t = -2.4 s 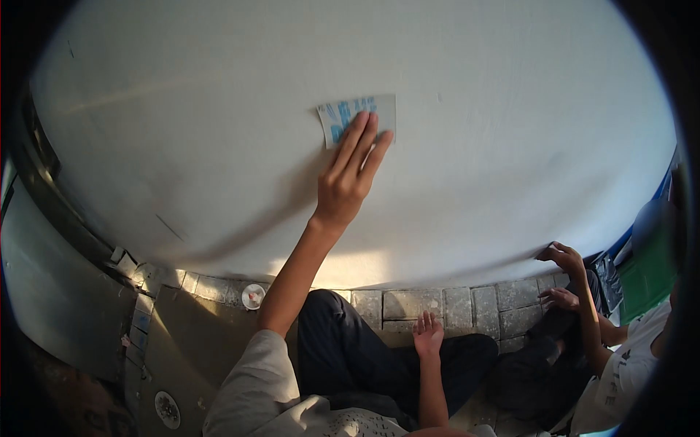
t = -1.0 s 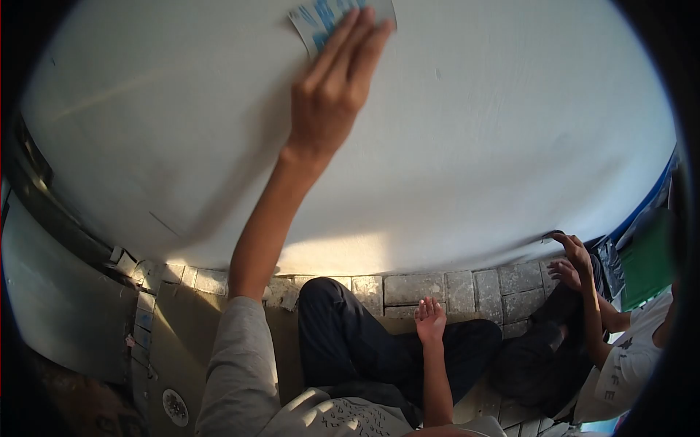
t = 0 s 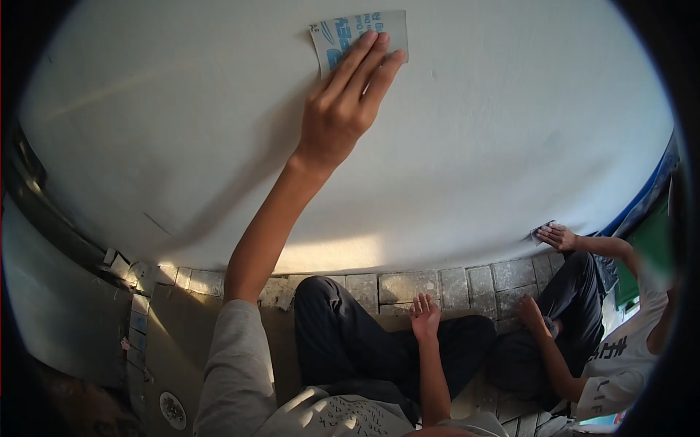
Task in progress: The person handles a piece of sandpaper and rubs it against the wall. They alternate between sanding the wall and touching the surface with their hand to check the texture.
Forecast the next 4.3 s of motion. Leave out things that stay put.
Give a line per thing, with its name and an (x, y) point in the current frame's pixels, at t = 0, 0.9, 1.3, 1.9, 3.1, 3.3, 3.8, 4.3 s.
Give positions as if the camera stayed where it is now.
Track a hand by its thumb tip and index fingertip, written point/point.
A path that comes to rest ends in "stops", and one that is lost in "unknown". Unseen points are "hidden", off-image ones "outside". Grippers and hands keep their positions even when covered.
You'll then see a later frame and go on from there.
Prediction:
sandpaper sheet with blue-printed backing: (359, 42) (362, 47) (373, 107) (441, 77) (482, 88) (475, 125) (479, 132) (510, 102)
left hand: (375, 79)/(402, 58) (373, 81)/(395, 56) (384, 136)/(396, 118) (370, 225)/(391, 217) (388, 301)/(400, 299) stops
right hand: (431, 300)/(426, 294) (407, 141)/(410, 88) (394, 137)/(388, 89) (468, 103)/(442, 72) (484, 126)/(476, 82) (487, 148)/(466, 114) (490, 156)/(472, 119) (519, 135)/(499, 91)

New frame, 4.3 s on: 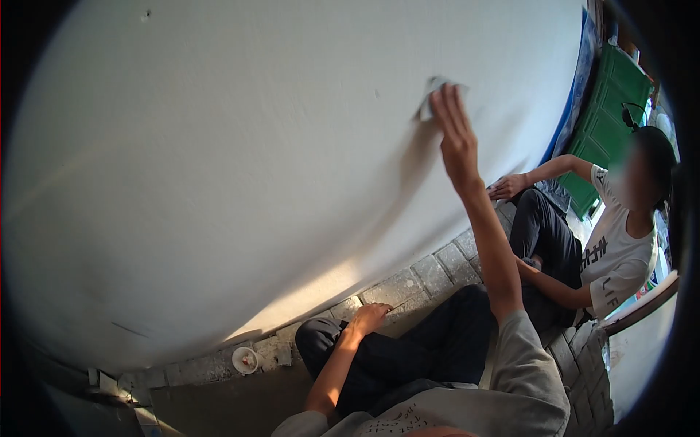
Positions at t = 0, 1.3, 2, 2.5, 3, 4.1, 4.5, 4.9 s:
sandpaper sheet with blue-printed backing: (443, 98) (452, 64) (425, 72) (372, 144) (325, 202) (305, 206) (302, 249) (324, 263)
left hand: (384, 313)/(391, 308) (385, 312)/(392, 307) (386, 311)/(391, 307) (383, 310)/(389, 306) (378, 319)/(385, 312) (372, 319)/(373, 312) stops
right hand: (457, 124)/(434, 92) (460, 83)/(446, 55) (431, 94)/(420, 64) (383, 162)/(364, 143) (343, 215)/(312, 218) (316, 216)/(290, 216) (322, 252)/(301, 252) (338, 266)/(321, 267)

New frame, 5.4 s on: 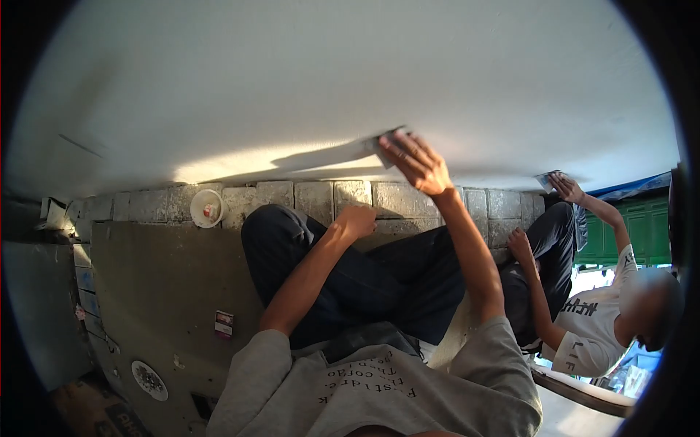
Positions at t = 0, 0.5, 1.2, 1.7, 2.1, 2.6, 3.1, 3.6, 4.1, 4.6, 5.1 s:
sandpaper sheet with blue-printed backing: (392, 145) (384, 153) (486, 97) (468, 109) (428, 125) (412, 121) (416, 132) (421, 142) (403, 110) (397, 109) (381, 104)
left hand: (374, 225)/(371, 218) (374, 226)/(367, 217) (367, 212)/(366, 207) (376, 222)/(373, 217) stops
right hand: (397, 160)/(384, 147) (393, 162)/(380, 151) (481, 111)/(467, 89) (456, 117)/(451, 100) (423, 135)/(415, 124) (415, 134)/(404, 121) (416, 145)/(406, 133) (418, 149)/(407, 140) (400, 124)/(387, 110) (396, 124)/(380, 109) (383, 119)/(366, 103)

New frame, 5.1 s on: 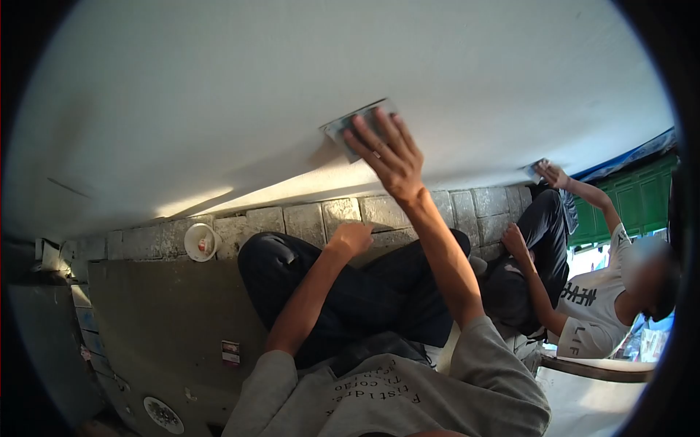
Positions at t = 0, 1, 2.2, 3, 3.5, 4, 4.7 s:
sandpaper sheet with blue-printed backing: (361, 129) (408, 121) (504, 87) (476, 118) (481, 104) (479, 91) (395, 120)
right hand: (364, 143)/(345, 129) (407, 125)/(393, 110) (499, 98)/(490, 69) (470, 122)/(464, 101) (481, 113)/(472, 87) (477, 103)/(472, 74) (384, 130)/(378, 109)

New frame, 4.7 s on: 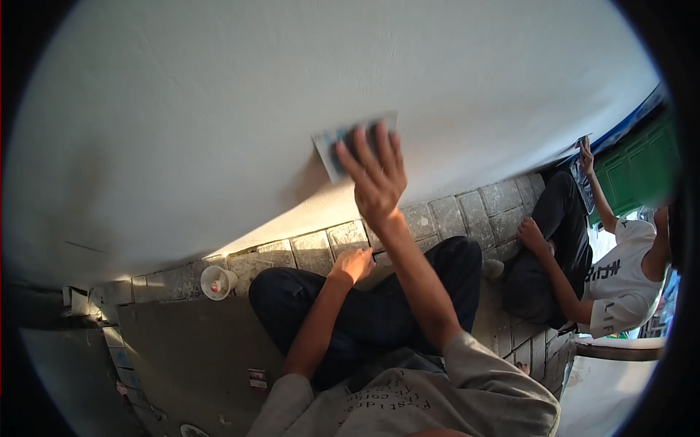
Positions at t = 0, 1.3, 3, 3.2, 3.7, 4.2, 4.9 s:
sandpaper sheet with blue-printed backing: (355, 145) (222, 39) (203, 173) (166, 164) (332, 200) (358, 224) (333, 244)
left hand: (373, 262)/(368, 254) (373, 262)/(368, 256) (373, 258)/(372, 247) (368, 254)/(373, 243) (372, 241)/(378, 228) (342, 242)/(323, 221) (346, 267)/(342, 256)
right hand: (347, 157)/(335, 139) (241, 60)/(209, 27) (220, 189)/(193, 170) (180, 169)/(150, 147) (328, 237)/(333, 209) (364, 248)/(372, 220) (367, 266)/(363, 249)

